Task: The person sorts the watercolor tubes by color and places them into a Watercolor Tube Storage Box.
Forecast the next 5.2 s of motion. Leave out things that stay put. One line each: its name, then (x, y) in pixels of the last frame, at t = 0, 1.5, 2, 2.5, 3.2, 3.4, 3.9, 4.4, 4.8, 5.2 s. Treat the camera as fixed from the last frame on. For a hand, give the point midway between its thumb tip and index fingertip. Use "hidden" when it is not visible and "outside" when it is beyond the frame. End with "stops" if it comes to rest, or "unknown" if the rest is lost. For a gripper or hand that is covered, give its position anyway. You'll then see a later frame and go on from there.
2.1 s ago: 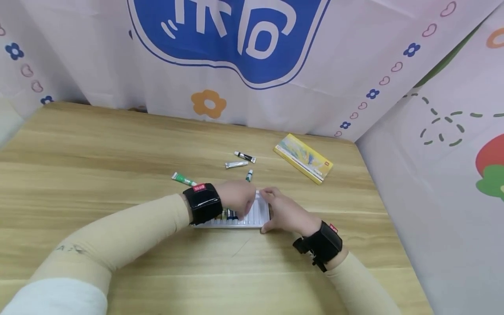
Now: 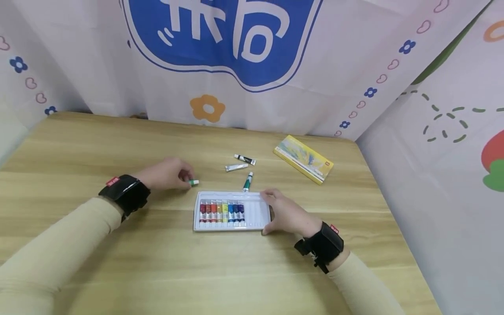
light green paint tube: (190, 182) (249, 207) (250, 209) (248, 212) (248, 220) (248, 221) hidden hidden hidden hidden
left hand: (185, 186) (244, 202) (247, 204) (244, 205) (245, 210) (245, 215) (241, 219) stops

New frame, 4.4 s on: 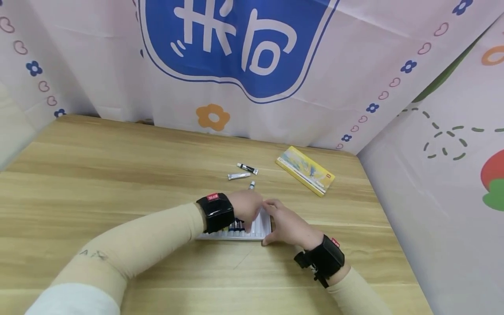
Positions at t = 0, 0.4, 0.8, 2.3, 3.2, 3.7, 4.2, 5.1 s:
dark green paint tube: (252, 186) (252, 186) (252, 186) (251, 196) (254, 193) (251, 175) (252, 192) (255, 222)
left hand: (242, 227) (242, 228) (244, 227) (244, 194) (248, 194) (250, 179) (250, 189) (253, 215)

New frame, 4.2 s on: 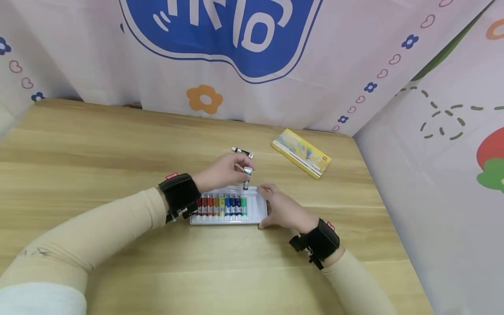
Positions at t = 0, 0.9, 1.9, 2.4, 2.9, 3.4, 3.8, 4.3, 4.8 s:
dark green paint tube: (247, 179) (251, 208) (251, 216) (250, 216) (249, 215) (252, 211) stops
left hand: (245, 176) (248, 202) (247, 210) (244, 213) (242, 211) (242, 205) (233, 173) (233, 162) (232, 164)

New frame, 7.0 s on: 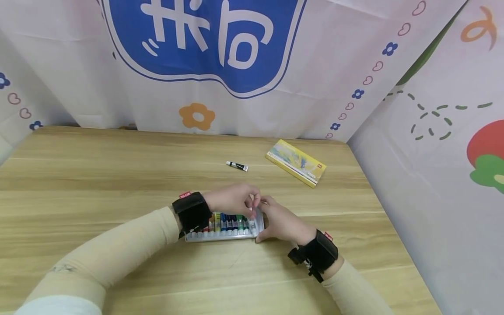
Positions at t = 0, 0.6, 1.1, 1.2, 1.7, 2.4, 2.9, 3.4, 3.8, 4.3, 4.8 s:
left hand: (247, 214) (248, 213) (247, 216) (247, 216) (247, 221) (246, 224) (246, 228) (247, 225) (244, 224) (241, 209) (230, 174)

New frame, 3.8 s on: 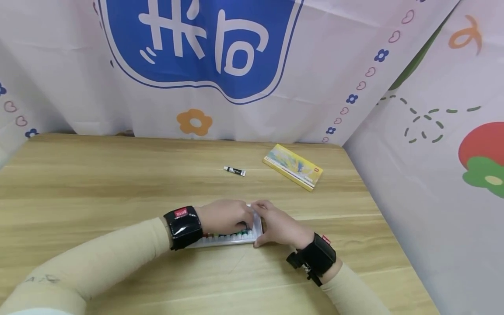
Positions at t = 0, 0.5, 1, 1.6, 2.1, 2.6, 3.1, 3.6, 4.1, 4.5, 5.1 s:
black paint tube: (235, 171) (235, 171) (235, 171) (240, 170) (238, 166) (240, 179) (254, 214) (255, 216) (255, 221) (254, 230) (256, 224)
left hand: (242, 229) (239, 213) (228, 179) (233, 170) (235, 169) (240, 174) (252, 210) (251, 214) (248, 224) (247, 234) (242, 234)

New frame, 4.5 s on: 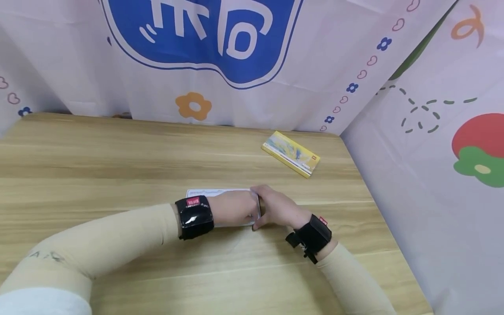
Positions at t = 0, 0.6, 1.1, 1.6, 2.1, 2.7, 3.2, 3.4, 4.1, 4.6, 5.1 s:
left hand: (245, 219) (240, 219) (224, 204) (224, 208) (198, 214) (196, 221) (205, 227) (206, 226) (224, 218) stops
right hand: (243, 208) (244, 208) (244, 206) (244, 206) (243, 209) (235, 226) (229, 227) (228, 226) (239, 217) (234, 219) (236, 214)

